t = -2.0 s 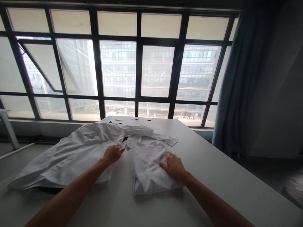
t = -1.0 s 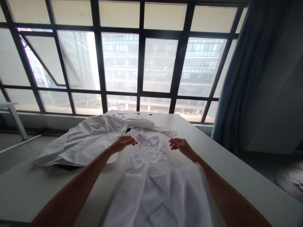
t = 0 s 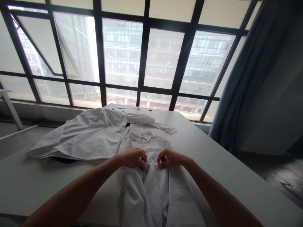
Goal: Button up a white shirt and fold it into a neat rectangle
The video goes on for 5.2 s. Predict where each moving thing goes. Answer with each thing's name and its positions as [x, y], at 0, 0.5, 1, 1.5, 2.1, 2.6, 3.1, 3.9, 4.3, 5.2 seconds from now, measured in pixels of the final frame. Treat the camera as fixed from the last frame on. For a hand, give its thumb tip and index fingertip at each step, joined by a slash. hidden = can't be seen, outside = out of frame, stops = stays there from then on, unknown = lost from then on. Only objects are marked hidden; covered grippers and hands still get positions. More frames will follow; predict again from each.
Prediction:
right hand: [161, 168]/[158, 164] [207, 129]/[209, 131] [148, 156]/[153, 159] [152, 157]/[152, 160] [154, 160]/[154, 163] [161, 154]/[161, 154] [150, 150]/[150, 155] [152, 153]/[150, 156] [152, 153]/[152, 155] [162, 147]/[162, 149]

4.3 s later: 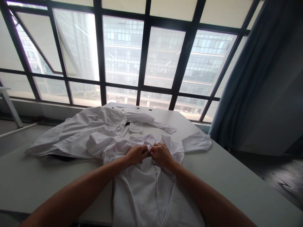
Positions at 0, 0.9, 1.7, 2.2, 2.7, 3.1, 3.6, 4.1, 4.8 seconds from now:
white button-up shirt: [151, 180] [150, 177] [152, 173] [90, 141] [106, 129] [101, 128] [96, 129] stops
left hand: [148, 152]/[147, 155] [142, 146]/[143, 147] [126, 139]/[124, 139] unknown
right hand: [152, 152]/[151, 154] [161, 146]/[162, 148] [187, 147]/[191, 150] [147, 153]/[150, 152] [143, 121]/[143, 112] [141, 128]/[143, 125] [148, 126]/[147, 125] [154, 142]/[153, 144] [156, 152]/[154, 147]

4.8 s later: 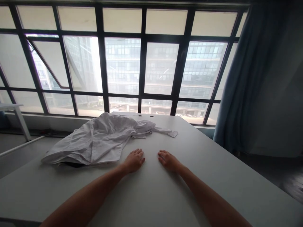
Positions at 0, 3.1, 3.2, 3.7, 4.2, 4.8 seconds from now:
white button-up shirt: [99, 139] [144, 181] [142, 181] [143, 182] [152, 172] [150, 165]
left hand: [144, 159]/[144, 153] [111, 142]/[110, 139] [105, 136]/[101, 133] [131, 155]/[133, 147] [136, 168]/[138, 157] [139, 147]/[136, 142]

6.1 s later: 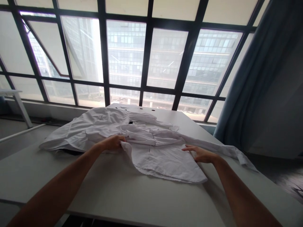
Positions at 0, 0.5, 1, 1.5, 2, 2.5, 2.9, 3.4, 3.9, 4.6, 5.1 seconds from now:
white button-up shirt: [156, 150] [154, 131] [150, 167] [153, 173] [153, 174] [152, 174] [152, 176] [154, 173] stops
left hand: [125, 147]/[125, 145] [116, 119]/[115, 123] [85, 118]/[103, 128] [131, 161]/[136, 149] [141, 176]/[138, 172] [147, 158]/[150, 157] [148, 173]/[152, 161] [151, 154]/[148, 154] [150, 155]/[149, 155] [155, 150]/[149, 155] [154, 151]/[150, 155]
right hand: [187, 160]/[182, 150] [194, 132]/[192, 142] [231, 131]/[208, 141] [173, 153]/[174, 152] [167, 175]/[168, 175] [162, 159]/[164, 161] [151, 152]/[155, 156] [156, 153]/[158, 157] [153, 153]/[154, 155] [154, 151]/[153, 153] [151, 152]/[152, 152]

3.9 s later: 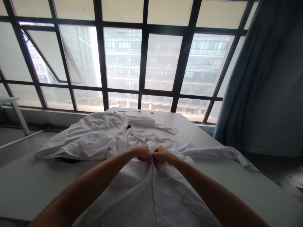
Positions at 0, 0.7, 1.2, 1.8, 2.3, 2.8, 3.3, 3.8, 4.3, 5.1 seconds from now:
left hand: [149, 161]/[148, 161] [154, 155]/[147, 160] [152, 156]/[149, 160] [154, 153]/[149, 160] [153, 153]/[149, 159] [147, 154]/[148, 151] [146, 160]/[147, 153] [146, 148]/[146, 148] [150, 149]/[147, 151] [151, 146]/[147, 151]
right hand: [152, 158]/[152, 160] [152, 156]/[152, 158] [150, 157]/[151, 157] [151, 157]/[150, 157] [150, 155]/[152, 157] [152, 156]/[153, 158] [150, 156]/[152, 157] [147, 149]/[151, 152] [151, 147]/[152, 149] [150, 149]/[150, 151]

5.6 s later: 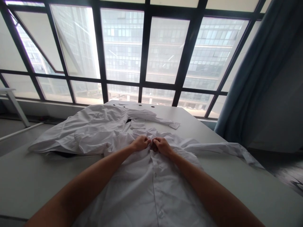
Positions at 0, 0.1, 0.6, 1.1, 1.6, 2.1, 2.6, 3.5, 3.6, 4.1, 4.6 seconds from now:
white button-up shirt: [153, 175] [153, 176] [152, 175] [153, 175] [153, 175] [153, 175] [153, 176] [152, 170] [152, 168] [149, 149] [147, 153]
right hand: [153, 141]/[151, 144] [152, 141]/[151, 143] [150, 144]/[151, 145] [150, 143]/[151, 144] [150, 143]/[150, 144] [151, 143]/[151, 144] [152, 143]/[151, 145] [162, 135]/[164, 137] [165, 133]/[166, 133] [169, 123]/[169, 123] [166, 130]/[169, 126]

